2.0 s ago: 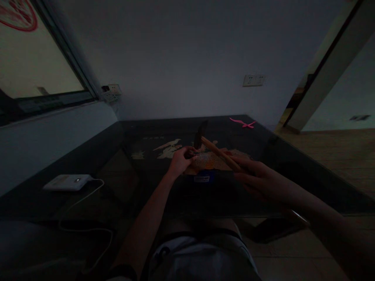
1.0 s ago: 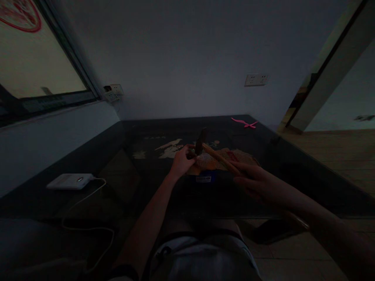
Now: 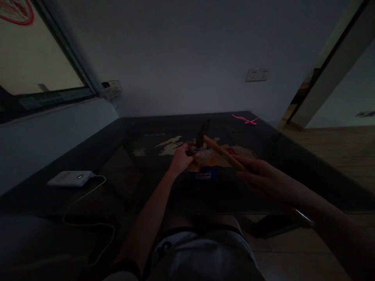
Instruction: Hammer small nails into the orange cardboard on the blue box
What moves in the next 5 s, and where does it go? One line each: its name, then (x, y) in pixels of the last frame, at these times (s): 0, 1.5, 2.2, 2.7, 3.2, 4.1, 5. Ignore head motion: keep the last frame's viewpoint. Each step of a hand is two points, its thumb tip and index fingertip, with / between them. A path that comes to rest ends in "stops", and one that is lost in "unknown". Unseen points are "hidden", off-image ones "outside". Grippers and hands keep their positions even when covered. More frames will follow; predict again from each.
wooden-handled hammer: (229, 158) (229, 163) (254, 171) hidden hidden (245, 172) (232, 157)
small nail: hidden hidden hidden hidden (186, 174) (200, 151) hidden
left hand: (198, 155)/(196, 146) (198, 155)/(196, 146) (181, 177)/(182, 175) (186, 192)/(186, 193) (182, 176)/(182, 175) (201, 149)/(202, 146) (201, 154)/(200, 145)
right hand: (234, 174)/(225, 159) (234, 177)/(224, 164) (268, 199)/(257, 178) unknown

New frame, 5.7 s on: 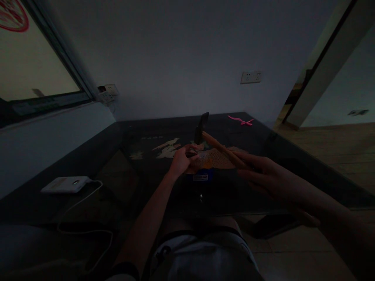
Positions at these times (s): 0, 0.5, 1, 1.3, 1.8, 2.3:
wooden-handled hammer: (227, 154) (226, 158) (226, 163) (227, 159) (227, 160) (225, 166)
right hand: (235, 174)/(224, 154) (236, 178)/(224, 158) (235, 179)/(223, 162) (236, 177)/(226, 159) (235, 179)/(225, 162) (233, 181)/(222, 163)

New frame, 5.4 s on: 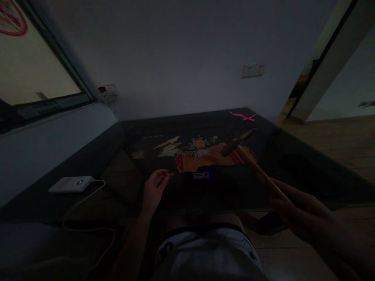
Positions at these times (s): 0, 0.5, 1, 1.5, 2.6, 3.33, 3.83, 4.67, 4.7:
wooden-handled hammer: hidden (256, 170) (250, 168) (247, 167) (228, 152) (230, 151) (229, 151) (227, 155) (227, 155)
small nail: (172, 174) (175, 164) (199, 151) (199, 153) hidden hidden hidden hidden hidden
left hand: (169, 176)/(168, 173) (170, 163)/(167, 157) (200, 148)/(200, 147) (200, 150)/(199, 149) (202, 153)/(200, 152) stops

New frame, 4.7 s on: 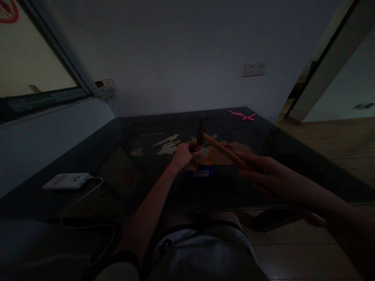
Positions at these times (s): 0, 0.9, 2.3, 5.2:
left hand: (201, 153)/(201, 149) (201, 153)/(200, 146) (200, 153)/(199, 145) (202, 144)/(201, 143)

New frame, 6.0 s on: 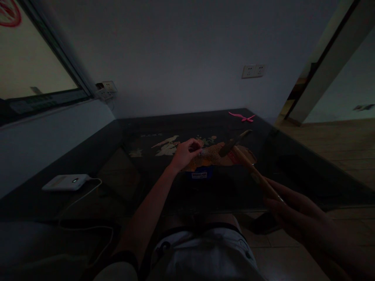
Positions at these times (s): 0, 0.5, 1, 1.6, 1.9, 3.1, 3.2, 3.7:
wooden-handled hammer: hidden (235, 150) (230, 157) (231, 159) (230, 161) (231, 158) (229, 161) (229, 164)

